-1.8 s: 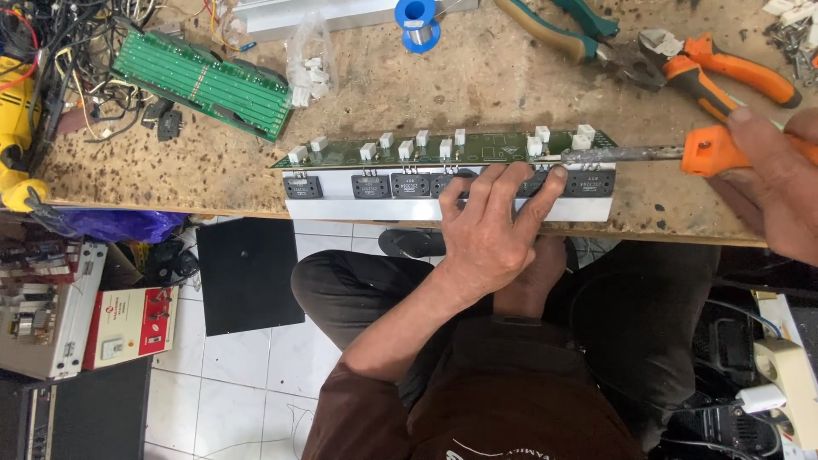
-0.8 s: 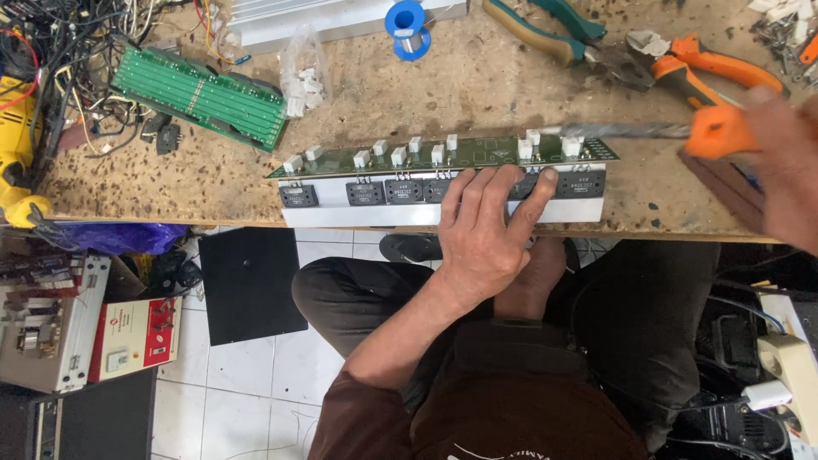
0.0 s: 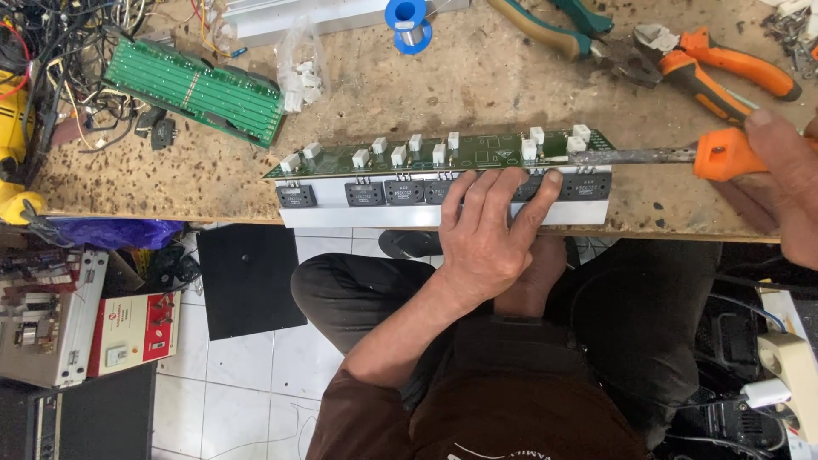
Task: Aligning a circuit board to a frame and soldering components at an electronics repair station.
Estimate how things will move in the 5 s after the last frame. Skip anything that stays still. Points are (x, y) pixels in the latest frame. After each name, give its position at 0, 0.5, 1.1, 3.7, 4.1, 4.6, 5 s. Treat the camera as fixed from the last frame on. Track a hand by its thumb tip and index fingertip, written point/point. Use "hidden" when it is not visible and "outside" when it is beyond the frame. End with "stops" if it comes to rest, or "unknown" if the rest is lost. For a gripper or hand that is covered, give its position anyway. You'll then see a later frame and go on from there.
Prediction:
orange soldering iron: (720, 155) (645, 93) (620, 141) (737, 186) (730, 195) stops
left hand: (508, 193)/(554, 173) (512, 207)/(552, 172) (524, 202)/(552, 166) (511, 214)/(564, 172) (517, 211)/(562, 168) (532, 208)/(560, 167) (516, 219)/(562, 169)
right hand: (804, 104)/(788, 118) (631, 155)/(682, 126) (581, 158)/(620, 167) (755, 210)/(784, 155) (742, 218)/(780, 173) (738, 222)/(770, 181) unknown

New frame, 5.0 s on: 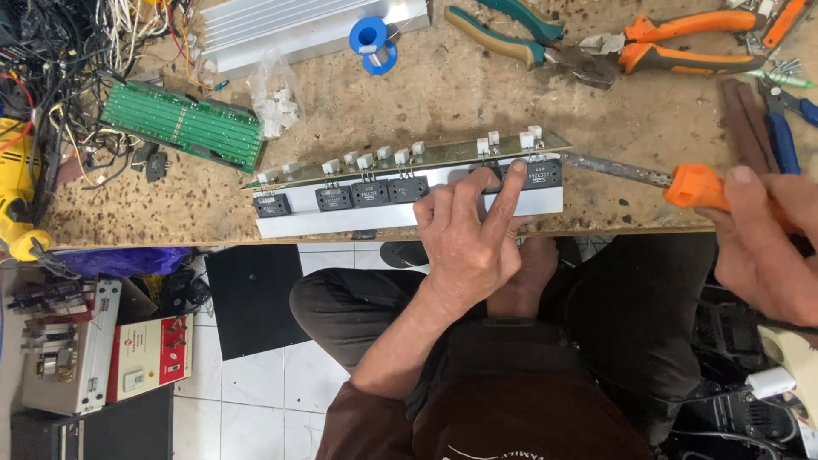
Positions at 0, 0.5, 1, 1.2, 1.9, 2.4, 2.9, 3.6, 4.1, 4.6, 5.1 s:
orange soldering iron: (691, 181) (692, 180) (690, 181) (692, 182) (699, 191) (696, 185) (693, 184) (632, 137) (620, 161) (597, 176) (627, 168)
circuit board on aluminum heatsink frame: (409, 184) (411, 185) (418, 187) (422, 186) (423, 185) (420, 186) (419, 183) (422, 187) (415, 179) (430, 183) (431, 184)
left hand: (484, 216)/(519, 165) (541, 213)/(533, 162) (535, 217)/(538, 165) (543, 222)/(533, 168) (544, 219)/(530, 168) (544, 220)/(529, 166) (542, 213)/(528, 163) (539, 220)/(510, 183) (515, 211)/(499, 183) (236, 226)/(197, 213) (280, 226)/(260, 209)

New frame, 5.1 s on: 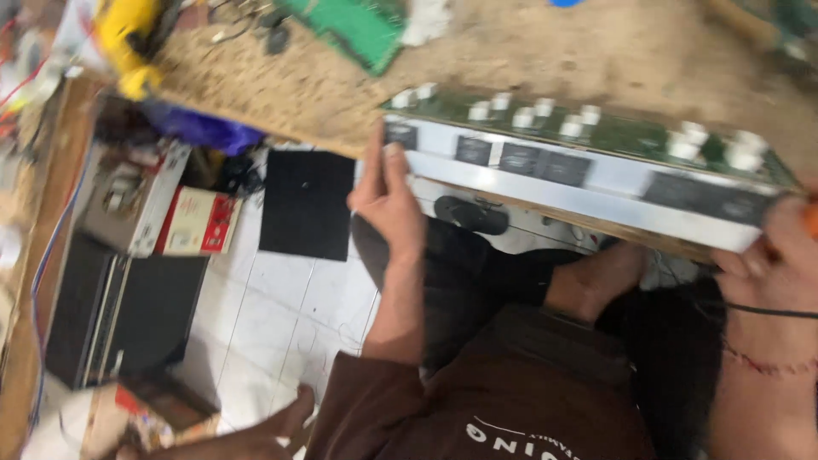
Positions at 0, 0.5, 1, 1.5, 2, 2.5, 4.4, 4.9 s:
orange soldering iron: (810, 217) outside outside outside outside outside outside outside
circuit board on aluminum heatsink frame: (569, 158) (560, 159) (557, 160) (558, 156) (562, 157) (623, 144) (665, 140) (663, 145)
left hand: (394, 150)/(379, 125) (387, 145)/(369, 119) (383, 151)/(361, 121) (387, 145)/(368, 115) (388, 145)/(371, 113) (429, 159)/(402, 127) (558, 176)/(553, 150) (614, 197)/(601, 115)
right hand: (736, 253)/(759, 225) (785, 185)/(778, 181) (777, 182)/(766, 184) (749, 190)/(768, 177) (757, 188)/(776, 176) outside outside outside

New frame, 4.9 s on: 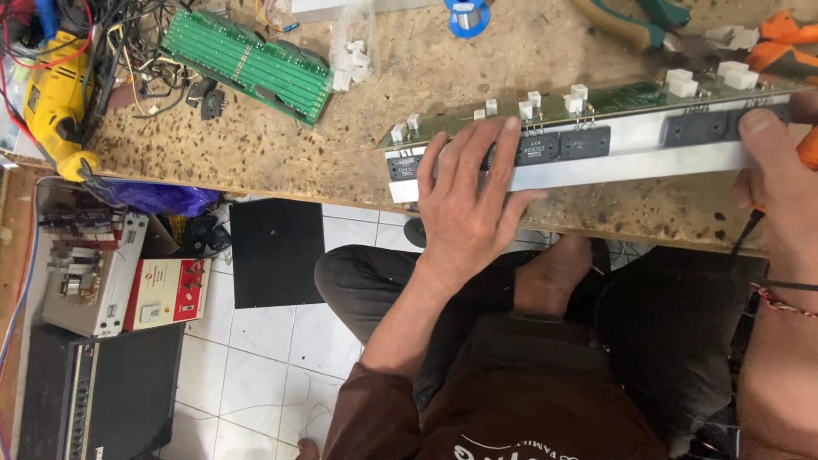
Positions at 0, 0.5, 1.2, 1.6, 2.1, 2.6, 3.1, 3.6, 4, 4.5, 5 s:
orange soldering iron: (808, 143) outside outside outside (714, 184) (687, 165) (681, 177) stops
circuit board on aluminum heatsink frame: (582, 137) (589, 132) (599, 137) (597, 134) (587, 138) (584, 136) (584, 136) (586, 136) stops
left hand: (542, 192)/(514, 121) (546, 187)/(524, 125) (548, 194)/(531, 143) (549, 193)/(527, 139) (544, 193)/(514, 121) (542, 189)/(516, 122) (545, 182)/(520, 124) (543, 185)/(523, 129) (543, 191)/(526, 128) (542, 191)/(526, 140) (541, 191)/(518, 134)
right hand: (744, 117)/(766, 112) outside outside outside (726, 211)/(748, 161) (697, 191)/(718, 146) (687, 193)/(719, 168) (692, 192)/(718, 174) (693, 191)/(717, 168) (699, 191)/(715, 166) (703, 202)/(716, 171)

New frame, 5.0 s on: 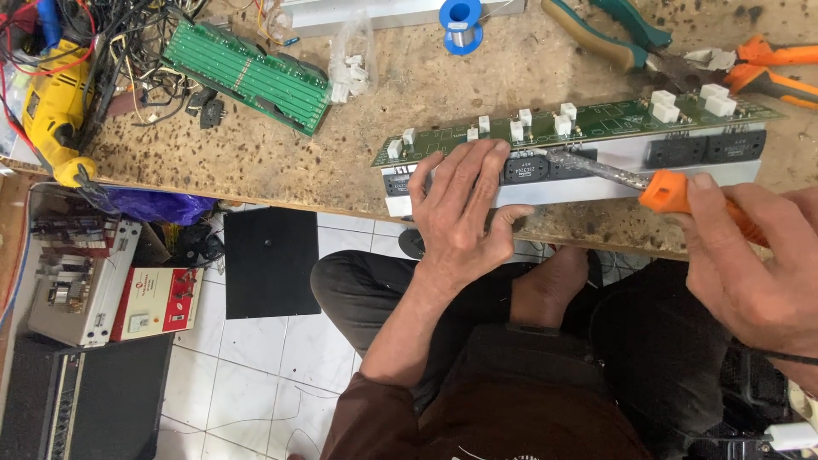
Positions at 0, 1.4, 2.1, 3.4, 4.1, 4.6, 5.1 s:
orange soldering iron: (666, 193) (712, 194) (705, 197) (706, 196) (710, 194) (708, 194) (731, 199)
left hand: (527, 200)/(505, 146) (516, 183)/(552, 144) (581, 200)/(558, 130) (568, 195)/(554, 126) stops
right hand: (683, 214)/(693, 183) (724, 224)/(743, 189) (709, 219)/(738, 190) (717, 213)/(740, 189) (718, 209)/(747, 188) (718, 212)/(742, 191) (744, 216)/(773, 192)

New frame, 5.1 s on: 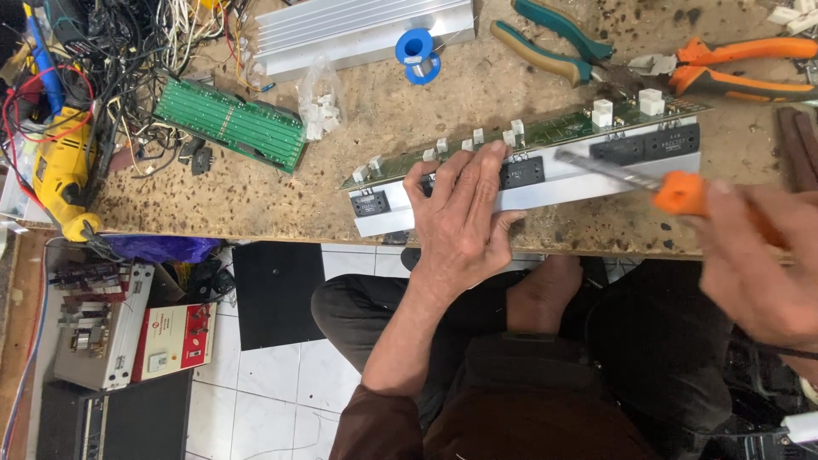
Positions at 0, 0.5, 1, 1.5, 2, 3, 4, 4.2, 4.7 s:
orange soldering iron: (680, 194) (737, 155) (720, 156) (651, 137) (607, 135) (622, 175) (623, 186) stops
circuit board on aluminum heatsink frame: (523, 164) (528, 163) (526, 163) (526, 159) (514, 154) (507, 160) (519, 160) stops
left hand: (516, 206)/(497, 145) (521, 208)/(497, 146) (519, 204)/(497, 143) (520, 204)/(509, 158) (470, 203)/(446, 159) (460, 206)/(436, 149) (452, 209)/(457, 159) (453, 207)/(457, 158) (469, 189)/(461, 166)
right hand: (696, 209)/(714, 186) (744, 180)/(777, 146) (722, 178)/(756, 149) (639, 170)/(675, 148) (607, 166)/(634, 150) (639, 191)/(647, 155) (641, 199)/(648, 171) (637, 200)/(651, 174) (642, 205)/(650, 173)

